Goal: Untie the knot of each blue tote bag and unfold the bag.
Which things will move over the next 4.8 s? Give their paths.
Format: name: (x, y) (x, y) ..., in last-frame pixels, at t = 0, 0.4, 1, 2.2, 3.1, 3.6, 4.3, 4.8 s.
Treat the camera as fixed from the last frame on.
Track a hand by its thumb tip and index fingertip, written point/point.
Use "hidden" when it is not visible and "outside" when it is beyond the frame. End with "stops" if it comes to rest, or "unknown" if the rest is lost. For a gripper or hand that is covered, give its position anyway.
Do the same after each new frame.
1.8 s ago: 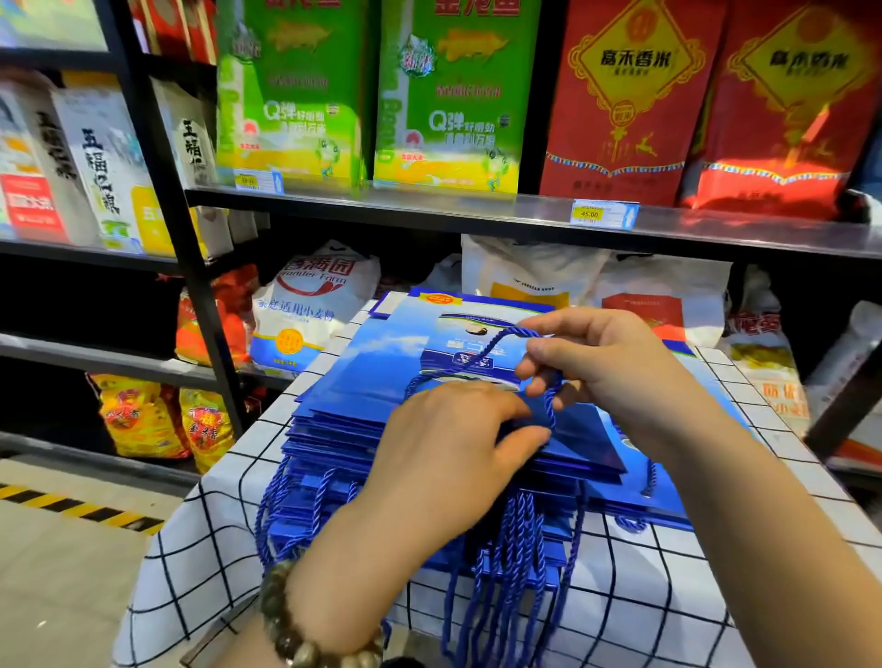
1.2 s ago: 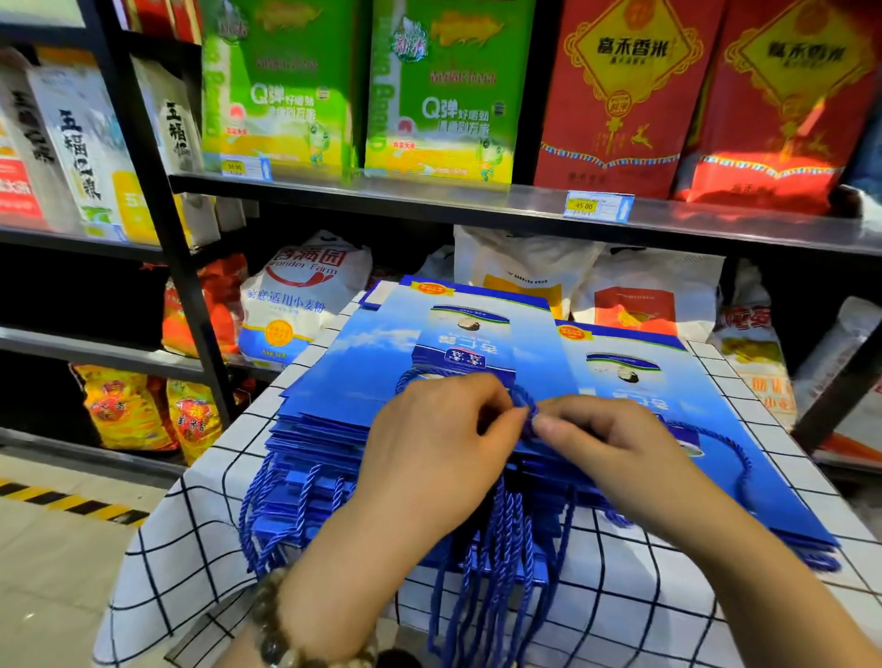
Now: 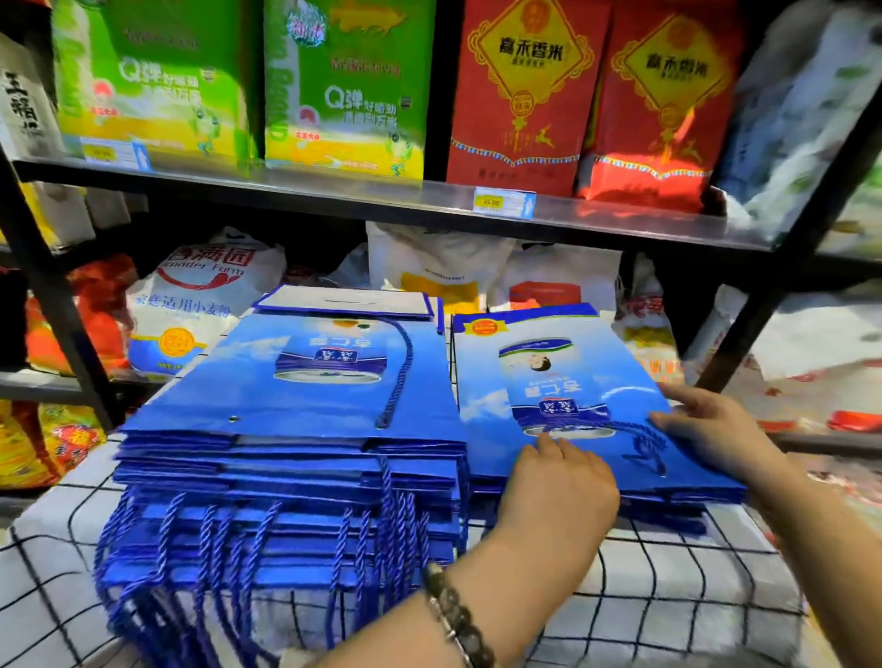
blue tote bag with rope handles: (562, 393) (541, 393) (537, 391) (499, 408) stops
blue tote bag with rope handles: (324, 365) (324, 365) (324, 365) (350, 382) (313, 392) (303, 398) (300, 397) (304, 390)
left hand: (559, 537)/(547, 521) (572, 518)/(544, 461) (560, 554)/(543, 510) (371, 416)/(384, 384) (306, 356)/(302, 354) (291, 474)/(275, 407) (277, 454)/(272, 437) (268, 451)/(269, 430)
right hand: (650, 422)/(641, 390) (620, 420)/(626, 384) (540, 440)/(539, 409) (446, 359)/(431, 368) (286, 415)/(301, 430) (283, 440)/(301, 433) (288, 418)/(298, 443) (287, 416)/(310, 439)

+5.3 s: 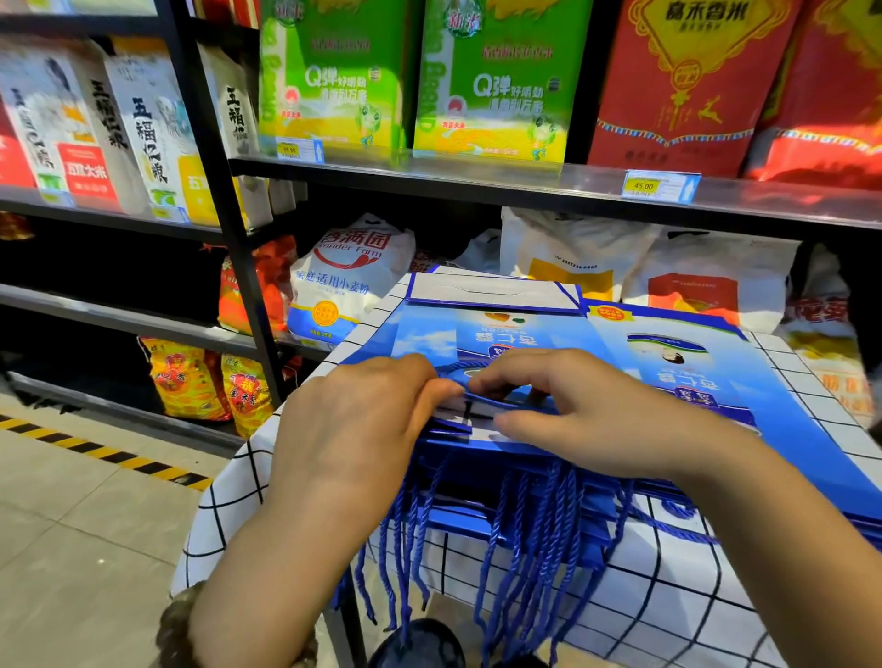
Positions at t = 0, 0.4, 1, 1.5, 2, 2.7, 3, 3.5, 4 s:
blue tote bag with rope handles: (482, 351) (487, 348) (492, 356) (506, 362) (504, 361) (499, 358) (479, 341) (500, 252) (488, 349)
left hand: (452, 374)/(429, 399) (476, 402)/(445, 427) (475, 386)/(460, 405) (445, 438)/(436, 473) (453, 434)/(424, 440) (435, 432)/(439, 406) (432, 380)/(417, 331) (555, 411)/(550, 311) (496, 440)/(524, 382)
right hand: (487, 410)/(453, 395) (480, 386)/(447, 379) (467, 413)/(456, 411) (473, 422)/(455, 407) (473, 390)/(437, 366) (453, 428)/(444, 391) (499, 325)/(479, 309) (605, 322)/(627, 269) (610, 379)/(616, 400)

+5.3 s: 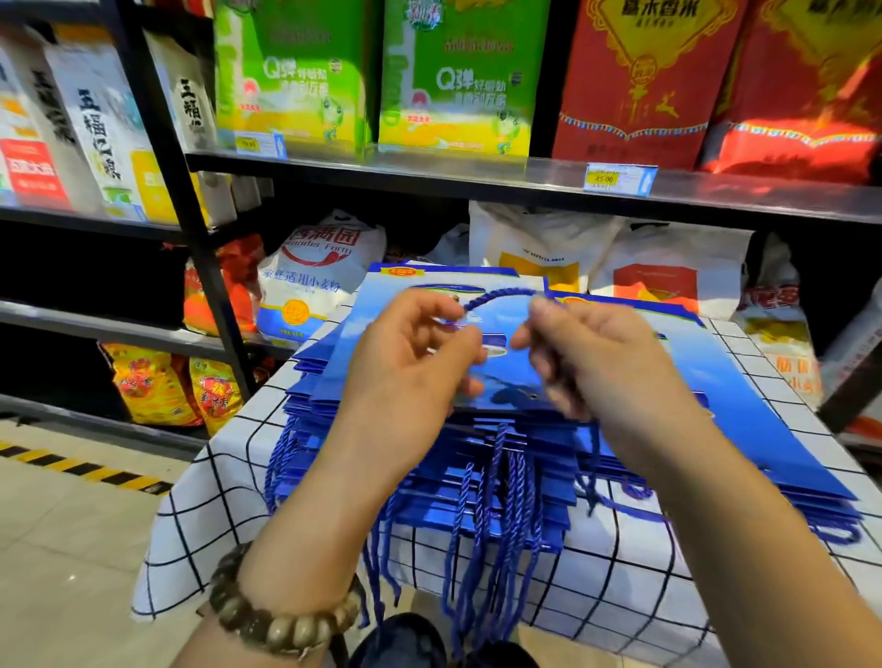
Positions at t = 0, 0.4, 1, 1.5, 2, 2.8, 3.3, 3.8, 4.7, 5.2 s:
blue tote bag with rope handles: (462, 344) (438, 332) (447, 332) (441, 326) (439, 323) (452, 325) (445, 337) (450, 338) (687, 348) (656, 370)
left hand: (481, 331)/(483, 325) (535, 361)/(529, 393) (531, 386)/(514, 348) (504, 375)/(492, 375) (536, 377)/(489, 403) (506, 408)/(481, 421) (481, 389)/(453, 400) (356, 334)/(310, 343) (622, 358)/(584, 345) (719, 473)/(685, 412)
right hand: (528, 293)/(517, 343) (524, 230)/(496, 271) (534, 358)/(543, 367) (518, 365)/(523, 387) (523, 367)/(500, 355) (507, 362)/(477, 349) (518, 364)/(517, 346) (530, 358)/(574, 379) (779, 388)/(813, 405) (707, 387)/(735, 350)

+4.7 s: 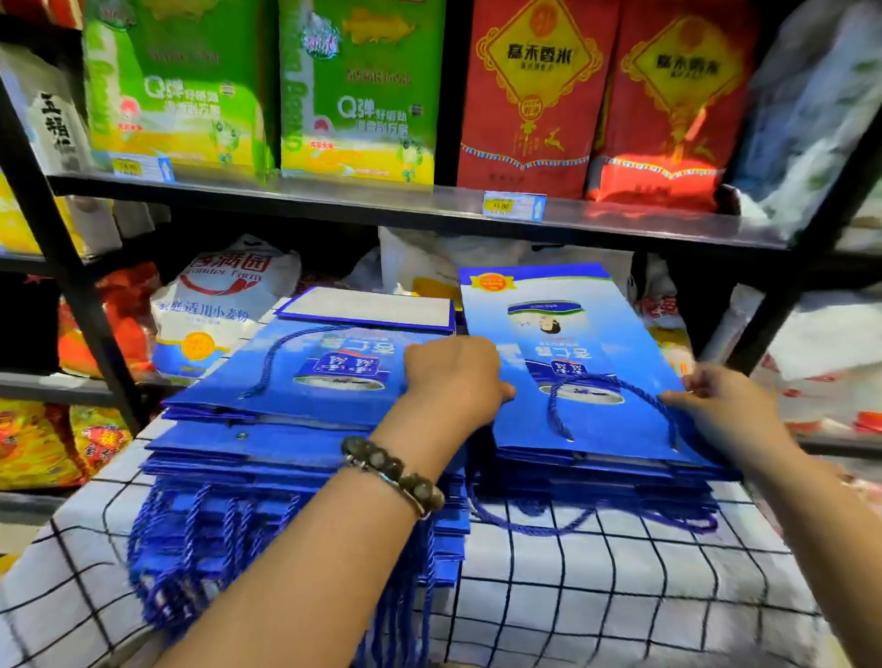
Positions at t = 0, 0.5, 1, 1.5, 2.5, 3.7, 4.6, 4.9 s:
blue tote bag with rope handles: (568, 365) (552, 380) (543, 378) (500, 392) stops
blue tote bag with rope handles: (338, 358) (338, 358) (338, 358) (338, 358) (324, 399) (332, 402) (320, 400) (321, 399)
left hand: (512, 379)/(479, 368) (605, 480)/(577, 424) (600, 478)/(570, 436) (573, 504)/(587, 487) (260, 387)/(282, 365) (145, 409)/(191, 394) (355, 495)/(373, 460) (354, 486)/(369, 462)
right hand: (652, 394)/(680, 408) (597, 398)/(618, 362) (532, 396)/(540, 364) (542, 349)/(546, 323) (330, 486)/(313, 439) (368, 376)/(355, 377) (383, 436)/(391, 447) (391, 424)/(399, 442)

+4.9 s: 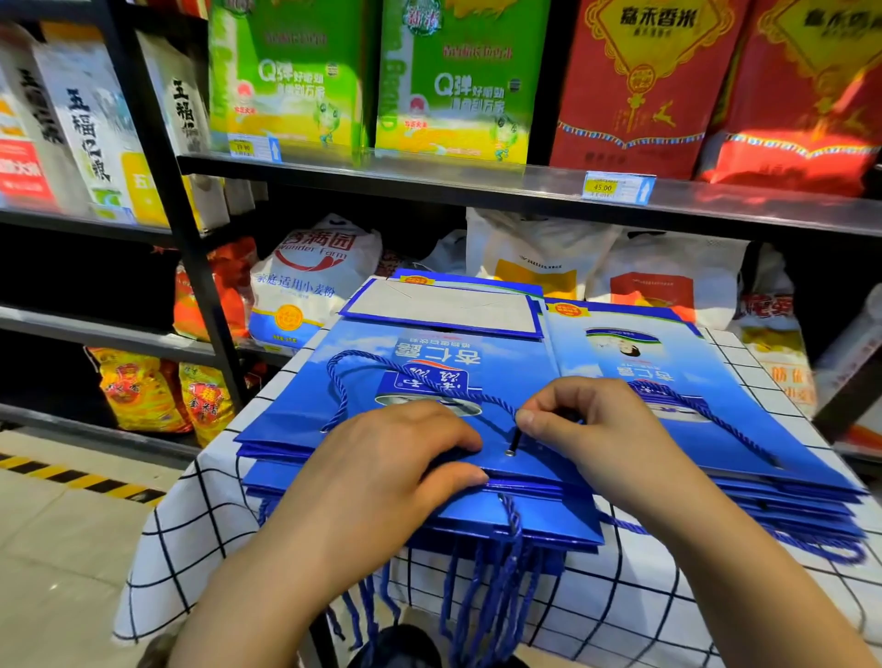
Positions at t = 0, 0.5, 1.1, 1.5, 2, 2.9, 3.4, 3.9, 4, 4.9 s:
blue tote bag with rope handles: (427, 376) (428, 376) (427, 362) (427, 364) (431, 360) (437, 377) (427, 366) (437, 197) (436, 218) (451, 361)
left hand: (488, 465)/(485, 443) (490, 453)/(486, 441) (485, 412)/(469, 420) (523, 459)/(491, 478) (506, 452)/(501, 475) (522, 493)/(492, 469) (513, 386)/(488, 405) (327, 142)/(377, 163) (298, 192)/(323, 182) (543, 420)/(536, 410)
right hand: (506, 407)/(515, 426) (509, 396)/(513, 419) (518, 444)/(487, 437) (506, 418)/(484, 428) (520, 423)/(492, 417) (527, 410)/(533, 420) (583, 346)/(587, 343) (372, 425)/(440, 260) (426, 424)/(448, 273) (528, 488)/(549, 460)

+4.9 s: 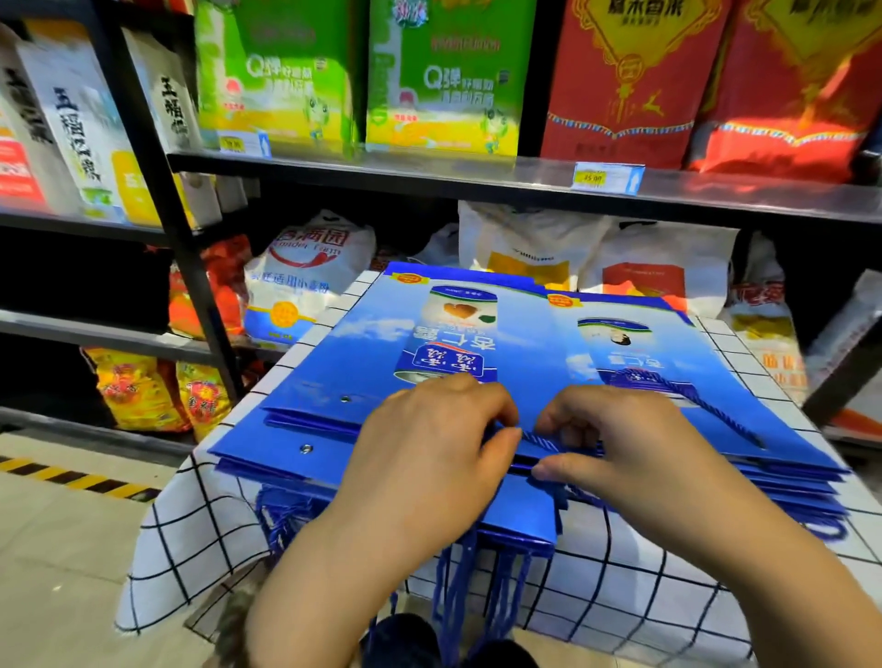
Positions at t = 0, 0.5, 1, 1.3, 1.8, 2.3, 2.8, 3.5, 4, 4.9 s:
blue tote bag with rope handles: (441, 351) (438, 347) (445, 347) (447, 347) (437, 351) (441, 355) (436, 353) (469, 359) (470, 355) (482, 348)
left hand: (528, 405)/(522, 396) (595, 444)/(547, 444) (580, 411)/(565, 425) (543, 343)/(526, 381) (543, 347)/(518, 383) (447, 257)/(454, 297) (380, 377)/(372, 348) (411, 454)/(420, 420) (406, 419)/(410, 426) (412, 417)/(410, 440)
right hand: (516, 472)/(535, 443) (536, 365)/(548, 345) (539, 341)/(541, 337) (530, 442)/(554, 449) (539, 274)/(511, 308) (456, 365)/(440, 402) (449, 385)/(444, 359) (421, 391)/(432, 393) (423, 396)/(458, 422) (432, 405)/(404, 391)

